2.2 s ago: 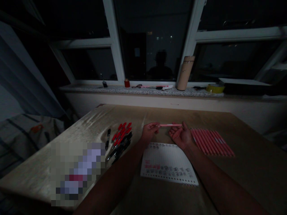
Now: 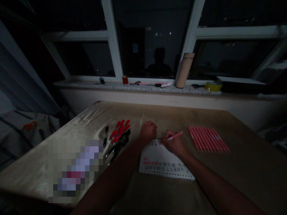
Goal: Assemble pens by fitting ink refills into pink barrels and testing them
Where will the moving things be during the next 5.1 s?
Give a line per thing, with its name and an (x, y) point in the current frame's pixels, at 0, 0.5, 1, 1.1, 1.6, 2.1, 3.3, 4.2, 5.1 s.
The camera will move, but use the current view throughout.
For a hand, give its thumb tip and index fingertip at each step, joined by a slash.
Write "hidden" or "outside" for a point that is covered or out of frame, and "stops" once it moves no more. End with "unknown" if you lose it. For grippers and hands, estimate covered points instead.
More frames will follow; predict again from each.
pink pen: (173, 137) (174, 138) (173, 137) (174, 138) (173, 138) (173, 139) hidden (173, 130) (213, 130)
left hand: (156, 130)/(157, 129) (156, 130)/(157, 129) (156, 130)/(157, 129) (156, 130)/(157, 129) (156, 130)/(156, 129) (156, 130)/(157, 129) (163, 127)/(163, 131) (163, 134)/(161, 132) (174, 141)/(171, 136)

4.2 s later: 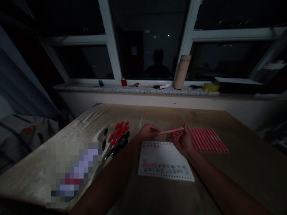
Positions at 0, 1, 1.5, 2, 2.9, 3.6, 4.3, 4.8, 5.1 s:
pink pen: (171, 131) (213, 130) (217, 139) (217, 140) hidden (224, 132) (212, 129) (205, 127) (220, 132)
left hand: (162, 135)/(160, 133) (173, 142)/(170, 137) (172, 141)/(170, 137) (171, 142)/(170, 137) (171, 141)/(170, 137) (178, 141)/(178, 139) (195, 137)/(195, 135) (201, 141)/(197, 139) (198, 139)/(193, 137)
right hand: (187, 124)/(174, 129) (212, 128)/(212, 130) (210, 133)/(211, 136) (209, 134)/(211, 137) unknown

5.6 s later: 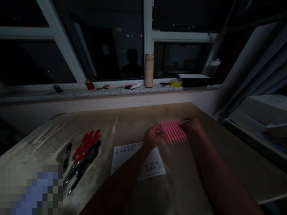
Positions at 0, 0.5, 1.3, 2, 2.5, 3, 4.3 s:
left hand: (165, 133)/(162, 132) (164, 133)/(162, 132) (165, 142)/(166, 135) (164, 141)/(165, 137) (142, 136)/(142, 133) (130, 139)/(130, 141) (130, 139)/(131, 140)
right hand: (181, 126)/(183, 121) (181, 126)/(183, 122) (182, 126)/(183, 124) (181, 124)/(183, 123) (155, 124)/(155, 124) (135, 139)/(135, 139) (136, 139)/(134, 140)

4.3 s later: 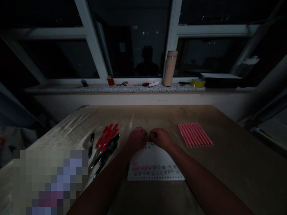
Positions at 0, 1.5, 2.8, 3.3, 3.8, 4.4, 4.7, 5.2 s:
red pen with clear barrel: hidden hidden hidden (102, 134) (149, 127) (151, 124) stops
left hand: (147, 136)/(147, 137) (146, 137)/(146, 137) (107, 132)/(105, 134) (108, 129)/(105, 133) (147, 129)/(151, 129) (146, 128)/(146, 124) stops
right hand: (152, 136)/(150, 137) (152, 137)/(151, 138) (152, 137)/(151, 138) (152, 137)/(151, 138) (155, 125)/(155, 126) (162, 121)/(162, 121) (164, 119)/(163, 120) (165, 120)/(161, 122)

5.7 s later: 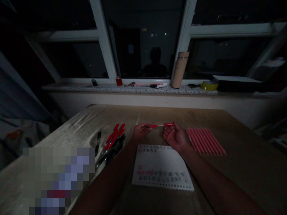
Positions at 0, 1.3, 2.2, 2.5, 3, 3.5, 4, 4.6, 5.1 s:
left hand: (153, 129)/(151, 126) (151, 125)/(149, 131) (148, 123)/(145, 132) (149, 124)/(147, 130) (148, 124)/(147, 130) (147, 121)/(146, 126) (156, 122)/(156, 122) (158, 124)/(158, 123) (158, 123)/(159, 123)
right hand: (173, 122)/(169, 125) (167, 125)/(167, 128) (166, 126)/(165, 128) (166, 126)/(166, 128) (166, 126)/(166, 128) (159, 132)/(161, 131) (158, 133)/(155, 129) (159, 132)/(156, 129) (160, 131)/(157, 128)

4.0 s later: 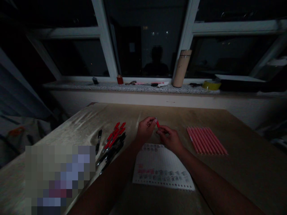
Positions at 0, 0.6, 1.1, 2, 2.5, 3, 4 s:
left hand: (157, 121)/(157, 121) (160, 123)/(159, 122) (159, 122)/(160, 122) (161, 122)/(160, 119) (161, 122)/(161, 118) (161, 121)/(157, 121) (146, 121)/(147, 120)

